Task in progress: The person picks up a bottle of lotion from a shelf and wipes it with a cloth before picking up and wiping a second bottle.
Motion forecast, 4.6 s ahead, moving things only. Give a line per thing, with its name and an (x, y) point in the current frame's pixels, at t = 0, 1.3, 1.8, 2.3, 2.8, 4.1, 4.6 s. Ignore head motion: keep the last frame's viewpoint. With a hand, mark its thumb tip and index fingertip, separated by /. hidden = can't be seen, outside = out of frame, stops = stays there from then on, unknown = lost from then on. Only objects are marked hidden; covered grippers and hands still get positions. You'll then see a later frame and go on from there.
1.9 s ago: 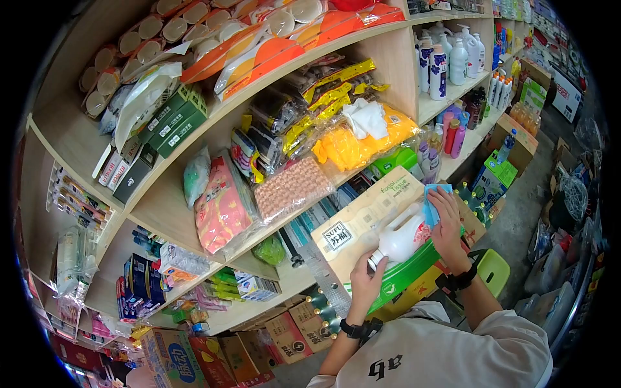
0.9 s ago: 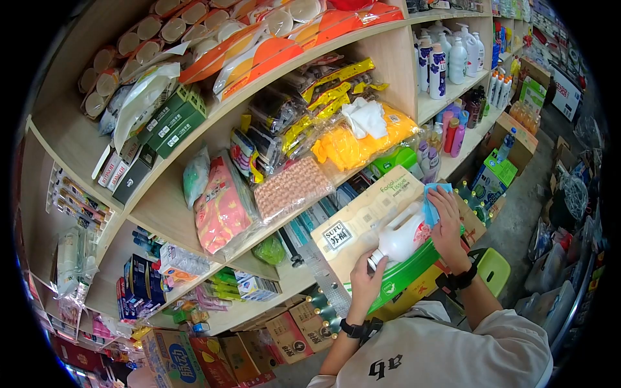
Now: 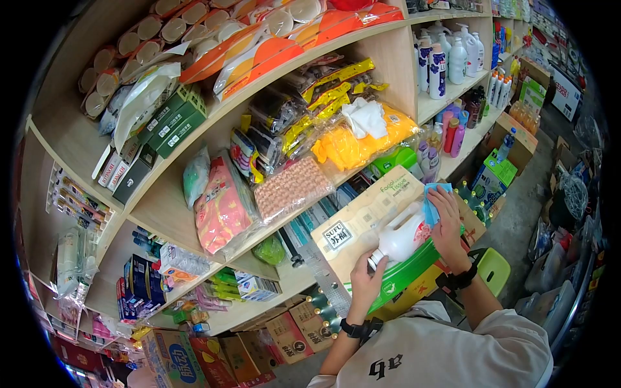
blue cloth: hidden hidden hidden (403, 233) (433, 202) (395, 244) (423, 202)

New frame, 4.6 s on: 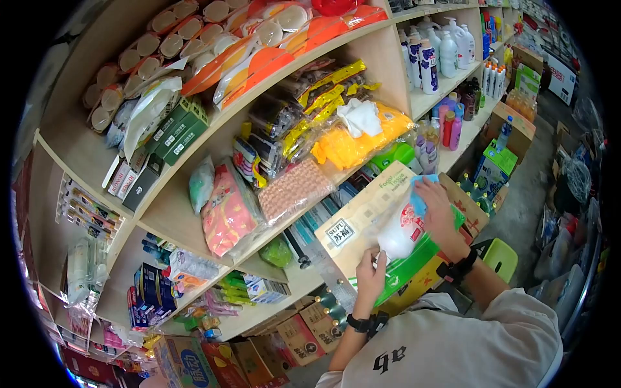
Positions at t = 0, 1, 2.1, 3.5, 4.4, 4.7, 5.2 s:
white pump lotion bottle with red label: (405, 225) (408, 219) (402, 215) (400, 216) (397, 220) (397, 214) (391, 218)
blue cloth: (420, 193) (387, 236) (387, 230) (380, 235) (404, 204) (385, 231) (408, 187)
left hand: (383, 252)/(381, 250) (389, 260)/(376, 253) (385, 260)/(373, 252) (380, 258)/(372, 251) (385, 255)/(373, 248) (380, 256)/(367, 246) (380, 253)/(368, 244)
right hand: (426, 211)/(414, 191) (394, 248)/(382, 233) (401, 240)/(386, 226) (388, 252)/(376, 239) (418, 224)/(401, 204) (398, 246)/(382, 232) (420, 203)/(405, 186)

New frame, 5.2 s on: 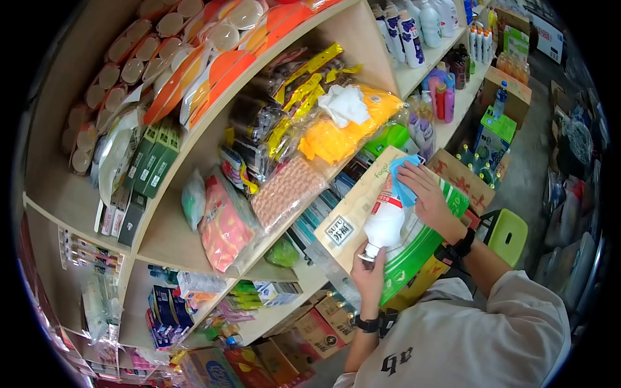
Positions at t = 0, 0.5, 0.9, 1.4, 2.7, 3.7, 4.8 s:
white pump lotion bottle with red label: (390, 210) (387, 210) (383, 216) (379, 218) (385, 209) stops
blue cloth: (404, 178) (396, 175) (391, 177) (389, 182) (379, 210) (389, 188) (382, 208)
right hand: (419, 193)/(401, 176) (411, 187)/(393, 172) (403, 185)/(388, 172) (398, 184)/(383, 176) (391, 210)/(372, 211) (407, 186)/(384, 185) (394, 207)/(375, 205)

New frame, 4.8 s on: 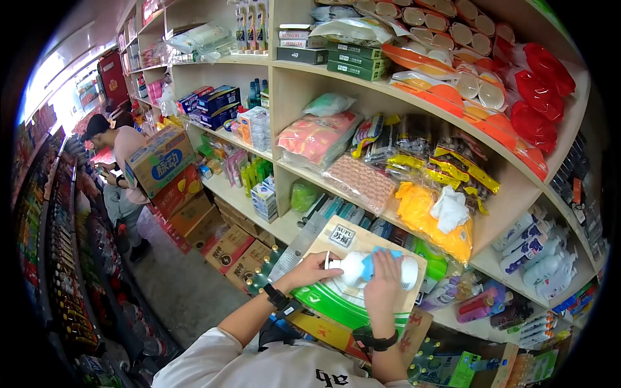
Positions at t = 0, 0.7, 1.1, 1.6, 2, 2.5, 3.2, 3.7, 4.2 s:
blue cloth: (376, 264) (400, 265) (369, 263) (387, 265) (416, 272) (352, 259) (400, 265) stops
right hand: (378, 274)/(376, 257) (405, 276)/(404, 258) (372, 274)/(372, 256) (392, 278)/(391, 259) (418, 283)/(420, 265) (351, 271)/(348, 255) (404, 274)/(403, 258) stops

